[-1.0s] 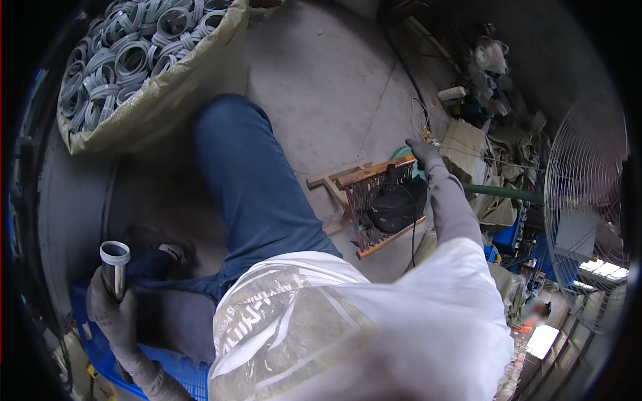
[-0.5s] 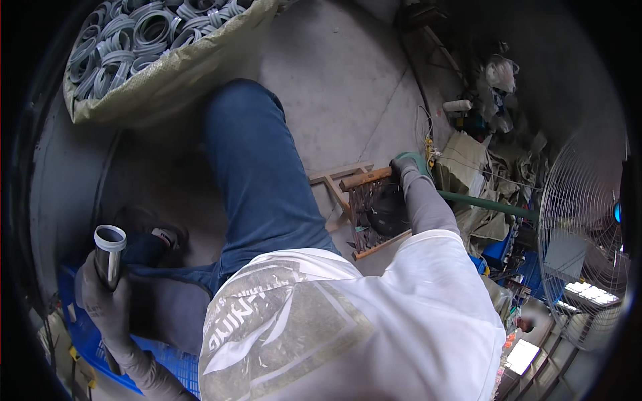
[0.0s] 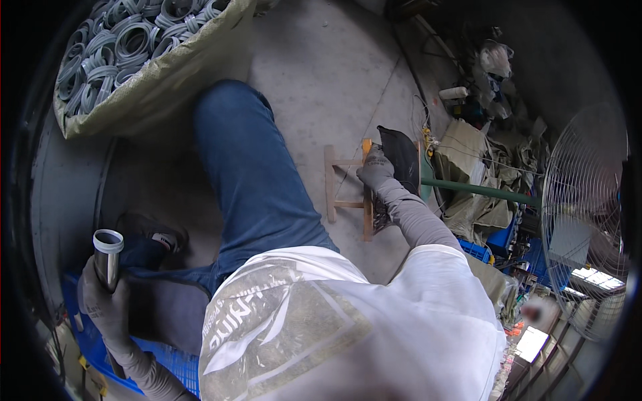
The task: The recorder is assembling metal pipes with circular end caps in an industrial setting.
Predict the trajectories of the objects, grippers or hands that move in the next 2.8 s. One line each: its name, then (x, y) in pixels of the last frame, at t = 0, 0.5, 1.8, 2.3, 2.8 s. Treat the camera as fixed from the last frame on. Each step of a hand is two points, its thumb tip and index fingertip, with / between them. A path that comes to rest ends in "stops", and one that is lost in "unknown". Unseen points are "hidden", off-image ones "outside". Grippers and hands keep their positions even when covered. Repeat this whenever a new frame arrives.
wooden folding stool with black bag: (373, 188) (364, 191) (361, 203) (361, 214) (363, 212)
right hand: (360, 169)/(375, 148) (424, 141)/(426, 141) (363, 149)/(369, 145) (365, 157)/(366, 150) (408, 156)/(416, 156)

